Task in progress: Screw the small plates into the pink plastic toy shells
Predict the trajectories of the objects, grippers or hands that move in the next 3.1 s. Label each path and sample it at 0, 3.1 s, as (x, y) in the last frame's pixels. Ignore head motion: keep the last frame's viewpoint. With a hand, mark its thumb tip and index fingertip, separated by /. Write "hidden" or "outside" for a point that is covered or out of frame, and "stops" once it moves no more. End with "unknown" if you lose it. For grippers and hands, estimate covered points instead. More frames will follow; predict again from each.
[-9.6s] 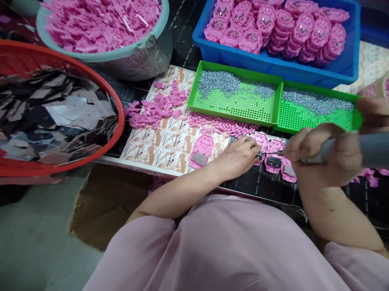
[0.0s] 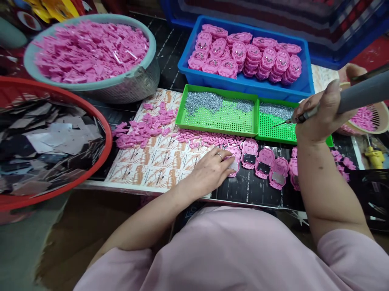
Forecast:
grey electric screwdriver: (351, 99) (288, 198)
left hand: (233, 169)/(234, 161) (222, 175)/(230, 171)
right hand: (333, 81)/(343, 74) (263, 186)/(267, 176)

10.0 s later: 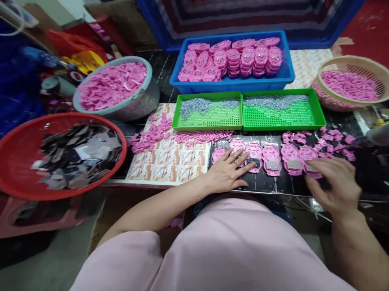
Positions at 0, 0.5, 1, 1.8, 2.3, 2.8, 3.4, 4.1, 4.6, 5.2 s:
pink toy shell with grey plate: (219, 156) (219, 156) (219, 156) (197, 167) (195, 167) (191, 168) (187, 171) stops
pink toy shell with black plate: (238, 153) (213, 166) (209, 168) (210, 168) (210, 168) (210, 168) (210, 168) (209, 169) (208, 169) (204, 170)
pink toy shell with black plate: (253, 157) (228, 171) stops
pink toy shell with grey plate: (272, 160) (245, 167) (243, 172) stops
pink toy shell with grey plate: (292, 160) (261, 162) (258, 170) stops
pink toy shell with grey plate: (311, 162) (280, 161) (276, 170) stops
left hand: (246, 184)/(254, 164) (219, 185)/(229, 180) (212, 189)/(217, 179) (213, 189)/(218, 176) (212, 186)/(220, 176) (211, 185)/(219, 176) (211, 186)/(218, 177) (213, 187)/(217, 176) (213, 187)/(219, 175) (228, 197)/(231, 177)
right hand: (305, 174)/(306, 158) (255, 185)/(251, 172) (235, 143)/(234, 141) (191, 156)/(196, 155) (190, 156)/(198, 155) (191, 155)/(195, 148) (168, 139)/(174, 138) (203, 155)/(212, 154) (192, 146)/(195, 143) (199, 146)/(205, 143)

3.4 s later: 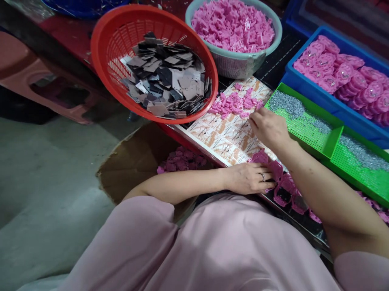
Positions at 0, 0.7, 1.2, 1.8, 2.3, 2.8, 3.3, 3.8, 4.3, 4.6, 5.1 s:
pink toy shell with black plate: (285, 189) (285, 189) (285, 189) (287, 187) (286, 187) (286, 187) (286, 183) stops
pink toy shell with grey plate: (300, 201) (300, 201) (300, 201) (300, 201) (300, 201) (300, 201) (300, 201) (298, 193) (301, 194) (301, 193) (301, 189)
pink toy shell with grey plate: (315, 213) (315, 213) (315, 213) (315, 213) (315, 213) (315, 213) (315, 213) (315, 213) (315, 213) (315, 213) (316, 198)
left hand: (267, 190)/(274, 184) (267, 191)/(274, 183) (268, 192)/(275, 183) (282, 212)/(292, 195) (281, 203)/(288, 190) (281, 203)/(288, 190) (284, 206)/(296, 193) (293, 211)/(304, 198) (295, 211)/(304, 200) (294, 211)/(304, 199) (312, 221)/(328, 208)
right hand: (253, 119)/(251, 120) (272, 156)/(275, 158) (269, 140)/(267, 138) (283, 148)/(284, 147) (286, 168)/(287, 170) (286, 162)/(289, 160) (295, 156)/(295, 154) (305, 174)/(301, 174) (297, 173)/(298, 170) (303, 162)/(299, 158) (325, 171)/(318, 161)

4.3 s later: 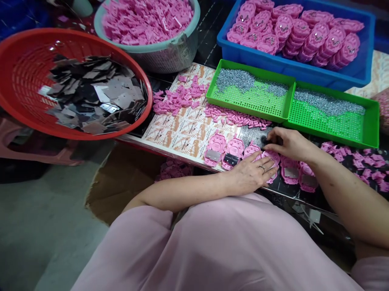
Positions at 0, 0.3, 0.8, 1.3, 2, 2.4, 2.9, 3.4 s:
left hand: (270, 183)/(277, 169) (269, 183)/(277, 169) (290, 187)/(301, 170) (281, 182)/(292, 175) (283, 181)/(293, 175) (280, 179)/(291, 175) (305, 193)/(319, 180) (307, 187)/(314, 175)
right hand: (263, 146)/(266, 143) (265, 133)/(263, 131) (285, 135)/(279, 127) (282, 149)/(283, 150) (274, 134)/(275, 131) (268, 126)/(267, 128) (318, 153)/(313, 152) (301, 151)/(300, 152)

